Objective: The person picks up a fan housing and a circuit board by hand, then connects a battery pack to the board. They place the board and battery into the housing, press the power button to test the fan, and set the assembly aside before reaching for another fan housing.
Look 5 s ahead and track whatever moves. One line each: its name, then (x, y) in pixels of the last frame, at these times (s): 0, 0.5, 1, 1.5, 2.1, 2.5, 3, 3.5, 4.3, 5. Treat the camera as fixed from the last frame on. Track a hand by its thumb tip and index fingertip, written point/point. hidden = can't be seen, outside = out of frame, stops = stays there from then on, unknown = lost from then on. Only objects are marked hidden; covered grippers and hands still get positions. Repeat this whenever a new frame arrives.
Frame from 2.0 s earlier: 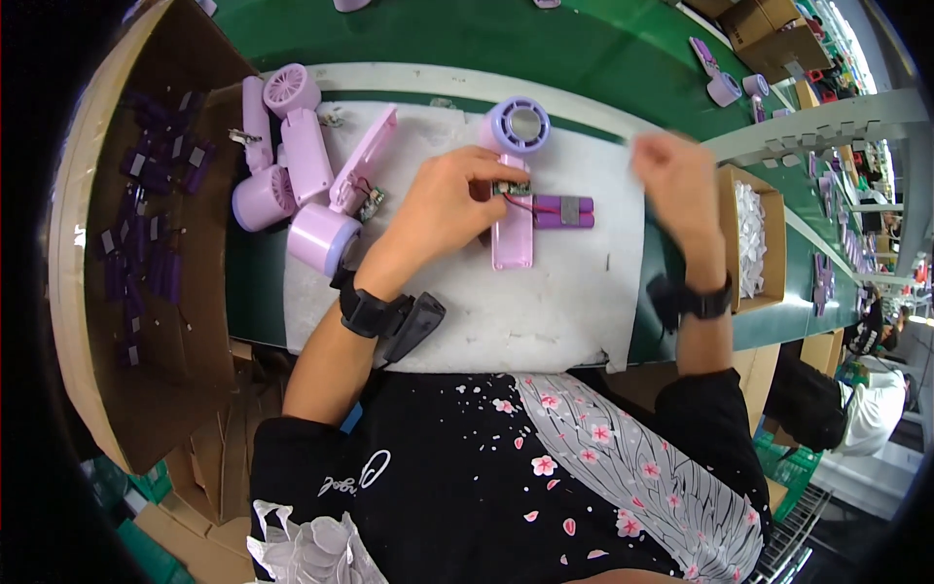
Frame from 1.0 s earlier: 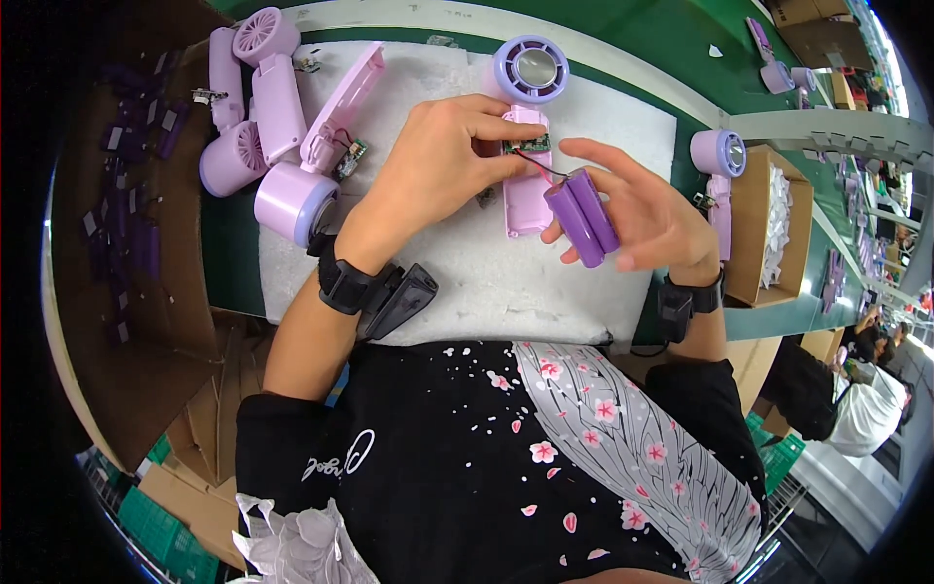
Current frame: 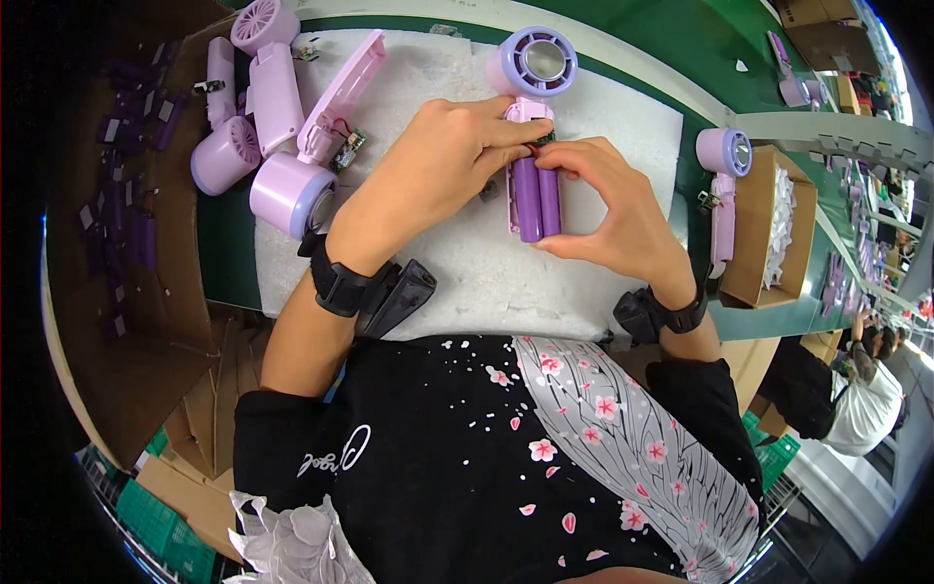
pink handheld fan housing: (533, 126) (535, 124) (535, 123) (537, 122) (534, 136) (555, 152) (557, 162) (584, 110) (791, 76) (791, 76)
purple battery pack: (536, 197) (536, 192) (533, 187) (540, 187) (539, 196) (548, 215) (547, 222) (560, 158) (769, 86) (769, 86)
pink handheld fan housing: hidden hidden hidden hidden outside outside outside outside outside (587, 221)
left hand: (515, 149)/(544, 122) (519, 146)/(543, 121) (522, 181)/(542, 125) (531, 187)/(546, 128) (539, 197)/(555, 140) (544, 197)/(560, 141) (540, 201)/(563, 149) (540, 184)/(558, 127) (559, 183)/(571, 160) (174, 160)/(158, 153)
right hand: (545, 240)/(540, 161) (545, 234)/(547, 176) (543, 230)/(559, 192) (548, 230)/(580, 203) (544, 233)/(563, 188) (545, 182)/(559, 167) (558, 218)/(562, 191) (545, 190)/(569, 129) outside (607, 171)/(566, 141)

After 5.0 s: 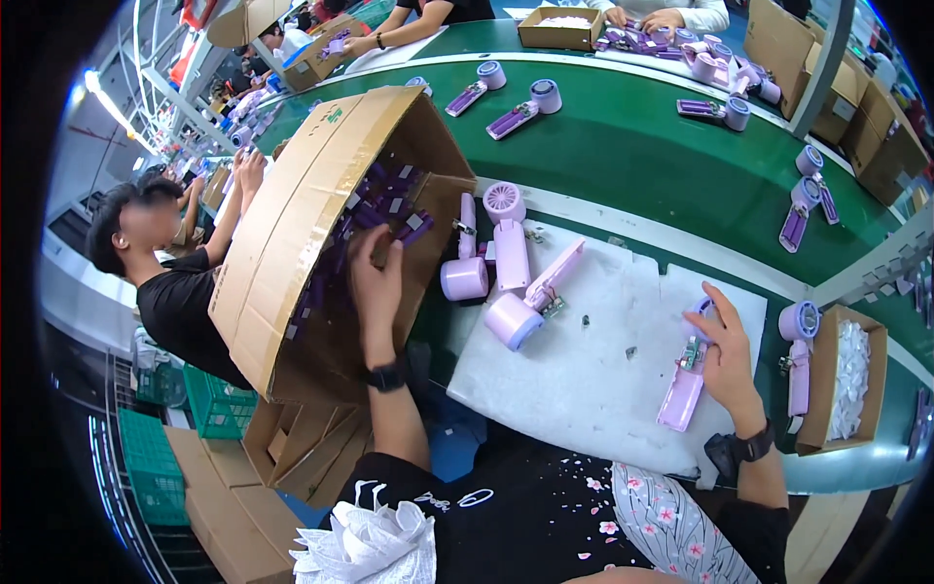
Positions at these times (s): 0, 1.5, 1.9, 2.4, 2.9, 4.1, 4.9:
pink handheld fan housing: (690, 365) (684, 331) (684, 331) (676, 340) (674, 335) stops
purple battery pack: hidden (476, 256) (729, 344) (698, 350) (683, 367) (678, 363) (681, 359)
small green circuit board: (690, 355) (683, 316) (683, 316) (682, 330) (682, 314) (688, 306) (683, 317)
left hand: (402, 245)/(388, 232) (500, 285)/(468, 222) (671, 371)/(705, 327) (661, 355)/(674, 332) (644, 351)/(656, 315) (650, 337)/(664, 305) (650, 341)/(649, 324)
right hand: (715, 346)/(687, 321) (718, 348)/(723, 318) (701, 339)/(704, 336) (677, 349)/(696, 333) (672, 351)/(685, 341) (670, 349)/(681, 336) (670, 345)/(677, 324)

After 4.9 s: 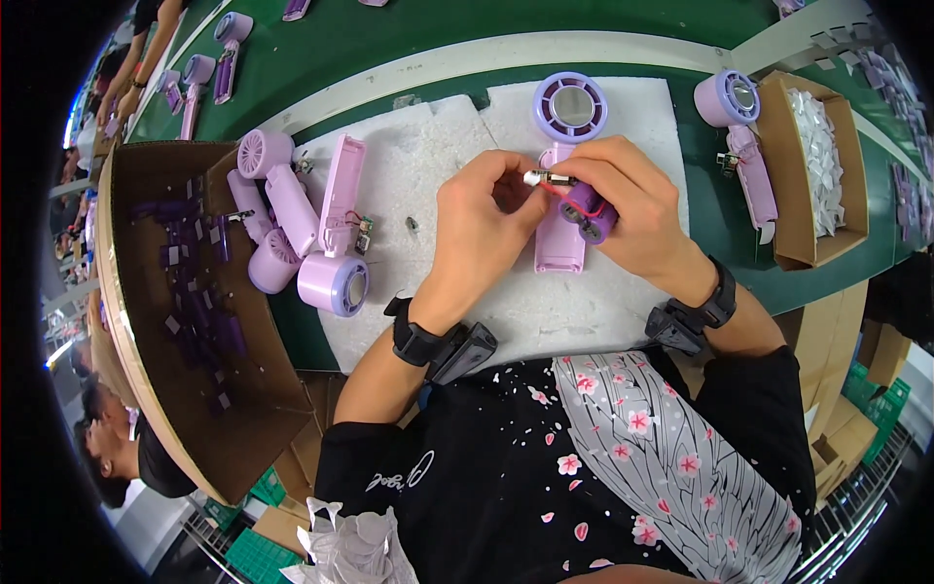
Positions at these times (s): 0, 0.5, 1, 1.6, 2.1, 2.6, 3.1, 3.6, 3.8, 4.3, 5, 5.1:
pink handheld fan housing: (563, 174) (567, 174) (567, 176) (573, 176) (576, 179) (576, 180) (580, 179) (581, 180) (582, 180) (583, 177) (575, 174) (575, 174)
purple battery pack: (588, 212) (609, 183) (615, 184) (588, 234) (607, 223) (623, 213) (635, 209) (637, 209) (635, 207) (647, 161) (650, 188) (650, 190)
small green circuit board: (547, 178) (547, 175) (548, 178) (534, 199) (535, 205) (538, 194) (535, 194) (533, 196) (536, 195) (548, 202) (539, 198) (538, 197)
left hand: (542, 195)/(531, 175) (546, 194)/(535, 185) (554, 209)/(546, 191) (565, 217)/(581, 154) (565, 214)/(583, 158) (560, 214)/(585, 156) (561, 208)/(587, 154) (558, 201)/(588, 153) (561, 200)/(587, 156) (559, 189)/(589, 165) (557, 203)/(582, 168) (557, 202)/(583, 167)
right hand: (566, 196)/(560, 171) (573, 175)/(578, 156) (578, 180)/(581, 158) (574, 220)/(571, 196) (586, 213)/(585, 194) (589, 197)/(587, 174) (595, 195)/(599, 173) (597, 194)/(603, 172) (598, 193)/(602, 170) (601, 172)/(617, 153) (601, 178)/(612, 175) (601, 179)/(613, 175)

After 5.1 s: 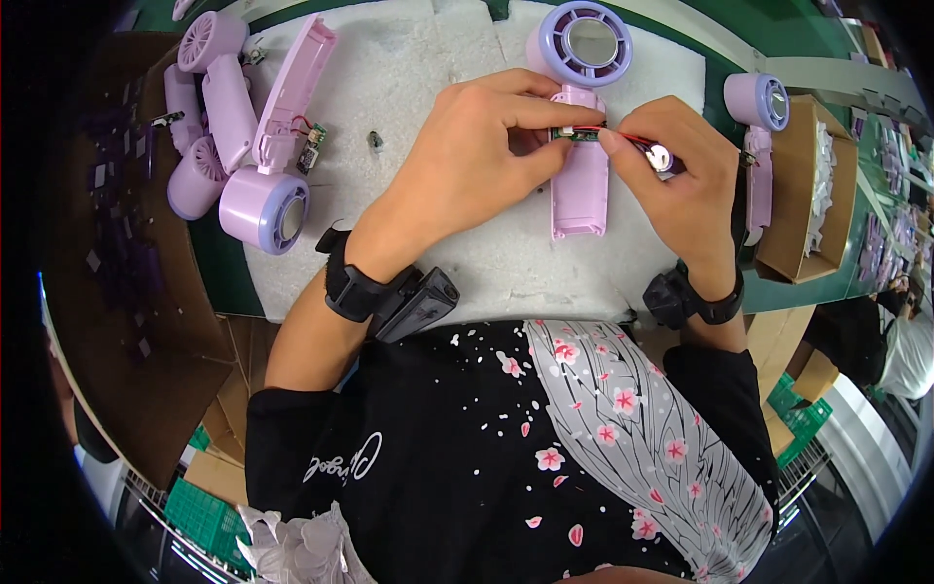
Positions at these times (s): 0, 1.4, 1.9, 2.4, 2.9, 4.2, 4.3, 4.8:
pink handheld fan housing: (579, 120) (581, 120) (583, 122) (580, 115) (583, 122) (528, 119) (519, 116) (508, 96)
purple battery pack: (663, 159) (637, 195) (631, 204) (624, 193) (619, 201) (565, 138) (556, 135) (564, 153)
small green circuit board: (576, 134) (581, 132) (582, 134) (581, 126) (584, 133) (543, 129) (532, 123) (506, 103)
left hand: (550, 146)/(589, 114) (561, 150)/(597, 114) (558, 149)/(596, 116) (556, 145)/(594, 112) (554, 149)/(598, 116) (504, 142)/(526, 108) (496, 137)/(520, 103) (484, 124)/(514, 90)
right hand: (611, 133)/(624, 132) (599, 183)/(603, 180) (592, 185)/(597, 182) (586, 172)/(590, 165) (585, 172)/(588, 169) (533, 146)/(539, 101) (526, 143)/(534, 92) (568, 179)/(583, 149)

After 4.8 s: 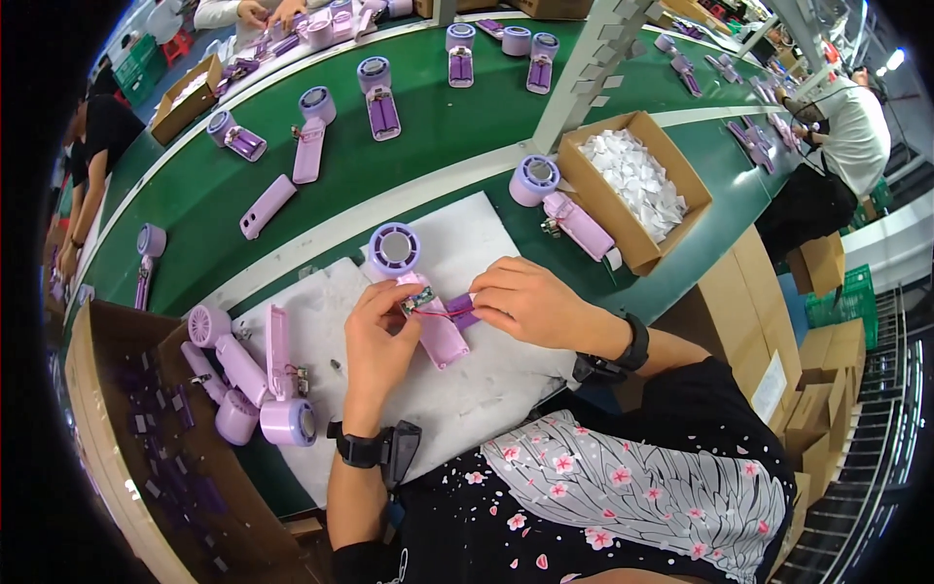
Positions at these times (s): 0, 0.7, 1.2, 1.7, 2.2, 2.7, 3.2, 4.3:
pink handheld fan housing: (417, 295) (446, 282) (459, 272) (470, 267) (451, 260) (454, 253) (456, 254) (462, 256)
purple battery pack: (466, 310) (489, 304) (494, 301) (498, 302) (485, 289) (508, 294) (494, 308) (481, 307)
small green circuit board: (419, 299) (442, 296) (446, 291) (452, 289) (431, 283) (432, 280) stops
left hand: (414, 320)/(418, 289) (431, 316)/(440, 283) (436, 312)/(449, 280) (443, 310)/(456, 277) (428, 302)/(437, 271) (427, 296)/(433, 265) (436, 294)/(438, 267) (431, 292)/(438, 271)
right hand: (480, 324)/(475, 299) (509, 316)/(509, 303) (514, 309)/(513, 301) (522, 309)/(523, 299) (520, 198)/(518, 181) (502, 315)/(471, 274) (517, 348)/(455, 278) (498, 332)/(484, 314)

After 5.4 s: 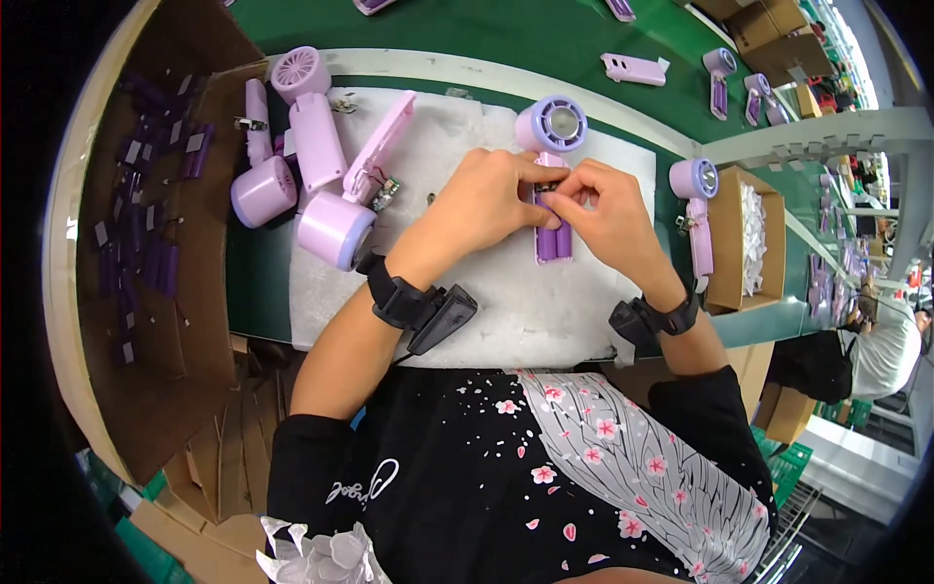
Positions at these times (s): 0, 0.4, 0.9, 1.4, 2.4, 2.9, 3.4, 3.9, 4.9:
pink handheld fan housing: (552, 175) (577, 163) outside outside outside hidden hidden hidden hidden
purple battery pack: (553, 234) (579, 214) (610, 15) (610, 15) (610, 15) hidden hidden hidden hidden
pink handheld fan housing: (358, 182) (358, 182) (368, 193) (524, 200) (534, 188) (542, 179) stops
purple battery pack: hidden hidden hidden hidden (594, 220) (566, 202) (563, 226) (563, 224) (591, 204)
small green circuit board: (547, 187) (566, 178) hidden hidden hidden hidden hidden hidden hidden
small green circuit board: (384, 194) (384, 194) (394, 201) (508, 224) (510, 178) (499, 182) (512, 206) (516, 214) (512, 191)
left hand: (549, 224)/(563, 174) (564, 203)/(575, 161) (390, 241)/(366, 185) (369, 196)/(336, 139) (507, 209)/(530, 155) (503, 203)/(506, 168) (501, 223)/(520, 197) (503, 229)/(531, 221) (527, 205)/(517, 203)
right hand: (551, 206)/(558, 192) (564, 240)/(569, 180) (514, 172)/(497, 125) (541, 206)/(528, 171) (581, 206)/(559, 195) (536, 203)/(550, 187) (530, 219)/(541, 203) (538, 222)/(540, 201) (548, 210)/(551, 188)

